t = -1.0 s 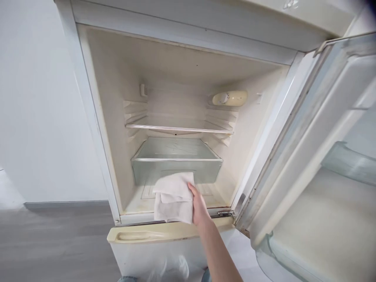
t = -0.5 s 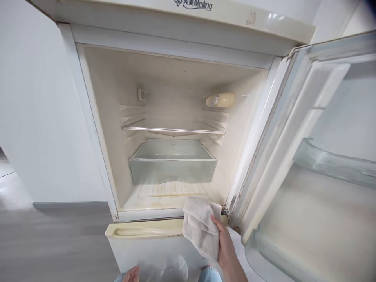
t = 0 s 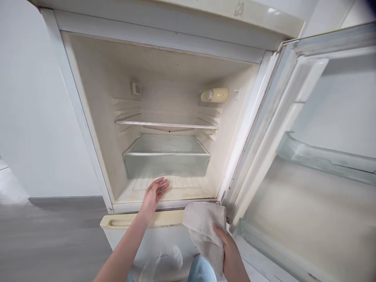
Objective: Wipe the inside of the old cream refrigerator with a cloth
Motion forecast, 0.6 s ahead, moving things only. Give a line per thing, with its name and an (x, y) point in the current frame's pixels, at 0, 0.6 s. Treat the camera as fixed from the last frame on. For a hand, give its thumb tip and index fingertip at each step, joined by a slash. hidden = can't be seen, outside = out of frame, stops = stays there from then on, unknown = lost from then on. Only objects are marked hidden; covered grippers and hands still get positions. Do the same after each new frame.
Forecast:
left hand: (160, 183)/(162, 180) (163, 166)/(166, 167)
right hand: (214, 223)/(208, 219) (224, 230)/(214, 228)

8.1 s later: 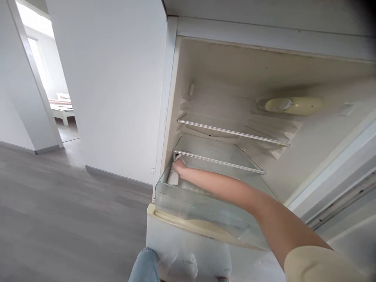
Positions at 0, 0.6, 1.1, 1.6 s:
white cleaning cloth: (174, 174) (182, 187) (185, 205) (250, 214)
right hand: (170, 164)/(169, 163) (177, 181)/(176, 181) (182, 203)/(186, 211) (249, 220)/(253, 231)

